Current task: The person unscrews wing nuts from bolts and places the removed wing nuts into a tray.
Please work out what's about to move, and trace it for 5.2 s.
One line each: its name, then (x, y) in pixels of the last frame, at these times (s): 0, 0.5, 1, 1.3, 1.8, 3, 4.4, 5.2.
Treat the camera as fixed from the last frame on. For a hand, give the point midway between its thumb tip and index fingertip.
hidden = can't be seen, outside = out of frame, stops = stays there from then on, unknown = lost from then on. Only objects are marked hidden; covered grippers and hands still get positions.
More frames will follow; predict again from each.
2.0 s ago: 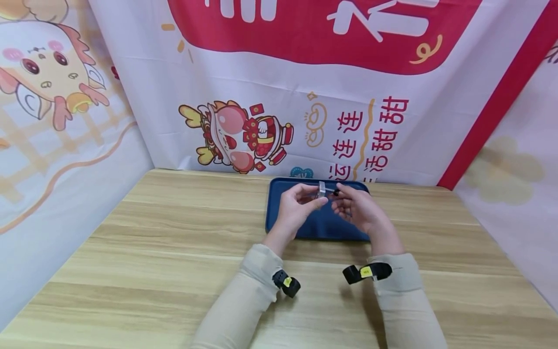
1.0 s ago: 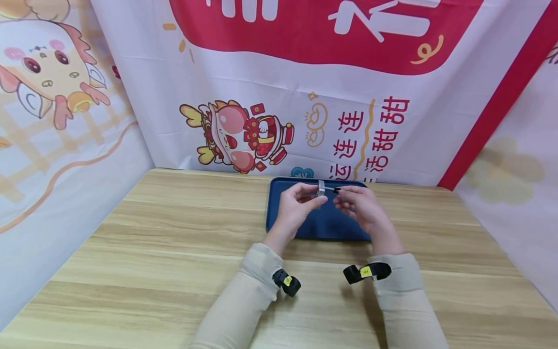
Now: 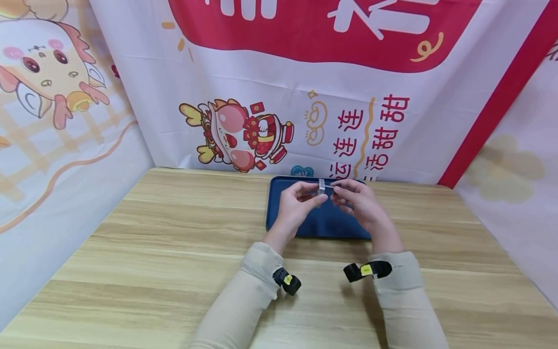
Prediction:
right hand: (329, 186) (328, 186) (331, 182) (328, 185) (330, 186) (333, 182) (337, 178) (331, 180)

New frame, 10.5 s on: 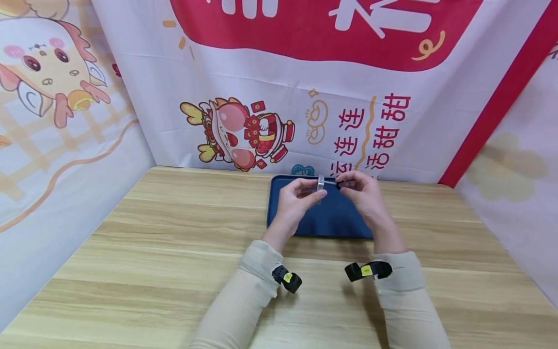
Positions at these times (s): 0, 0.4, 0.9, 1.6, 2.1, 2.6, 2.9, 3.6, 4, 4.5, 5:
right hand: (334, 184) (344, 176) (337, 179) (331, 182) (334, 183) (339, 175) (337, 177) (333, 180) (332, 181) (340, 174) (335, 176)

